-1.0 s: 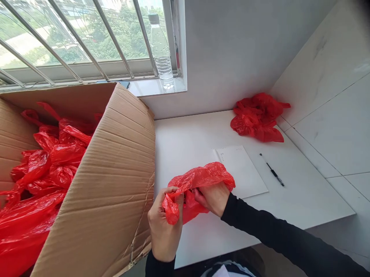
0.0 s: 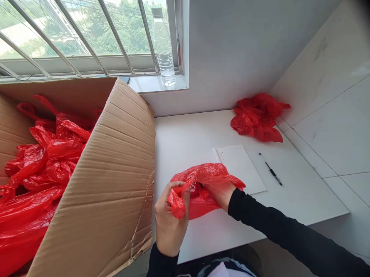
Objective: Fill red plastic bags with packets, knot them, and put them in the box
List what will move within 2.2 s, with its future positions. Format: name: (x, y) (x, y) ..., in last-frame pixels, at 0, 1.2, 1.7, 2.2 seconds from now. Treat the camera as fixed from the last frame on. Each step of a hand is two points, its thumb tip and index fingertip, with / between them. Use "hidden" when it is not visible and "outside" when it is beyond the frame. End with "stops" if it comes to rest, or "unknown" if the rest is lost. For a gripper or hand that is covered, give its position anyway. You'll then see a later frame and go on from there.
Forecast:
red plastic bag with packets: (201, 189) (219, 202) (219, 215) (219, 231)
left hand: (190, 188)/(186, 188) (218, 201)/(218, 213) unknown

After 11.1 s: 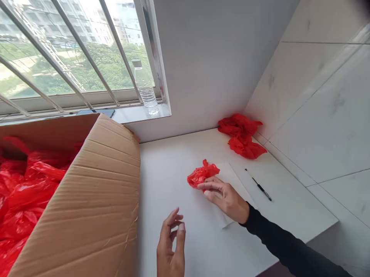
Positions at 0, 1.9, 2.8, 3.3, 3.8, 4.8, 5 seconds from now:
red plastic bag with packets: (202, 175) (189, 244) (185, 244) (192, 239) (185, 233) (177, 254) (178, 255)
left hand: (183, 224)/(179, 211) (161, 252)/(167, 242) (164, 252)/(157, 270) (167, 261)/outside (168, 269)/(161, 267) outside/(145, 252) outside/(145, 249)

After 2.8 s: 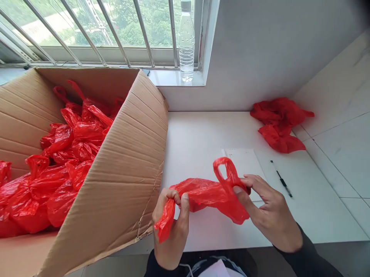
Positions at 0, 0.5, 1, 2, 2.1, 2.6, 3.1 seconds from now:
red plastic bag with packets: (205, 195) (212, 195) (204, 189) (193, 202) (193, 203) (198, 202) (198, 201)
left hand: (185, 196)/(180, 205) (187, 202)/(182, 212) (188, 208)/(183, 205) (173, 208)/(170, 191) (173, 208)/(170, 189) (172, 205)/(170, 188) (180, 205)/(178, 188)
right hand: (238, 192)/(236, 184) (246, 232)/(241, 235) (213, 192)/(206, 173) (195, 197)/(192, 197) (197, 198)/(193, 196) (210, 196)/(213, 201) (206, 185)/(206, 189)

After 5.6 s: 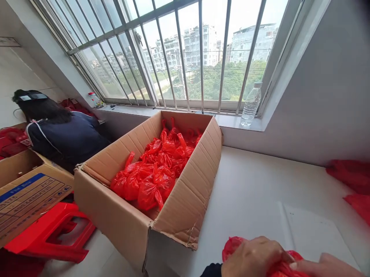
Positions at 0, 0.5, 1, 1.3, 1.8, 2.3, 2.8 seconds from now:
red plastic bag with packets: (277, 263) (295, 243) (313, 260) (274, 246) (269, 252) (276, 258) (280, 255)

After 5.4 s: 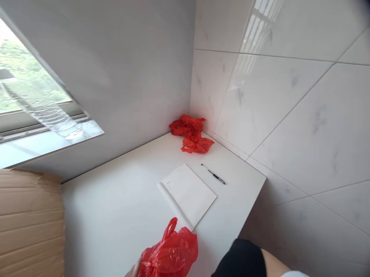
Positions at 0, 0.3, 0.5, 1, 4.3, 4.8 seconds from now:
crumpled red plastic bag: (197, 144) (197, 144) (197, 144) (197, 144) (197, 144) (189, 146)

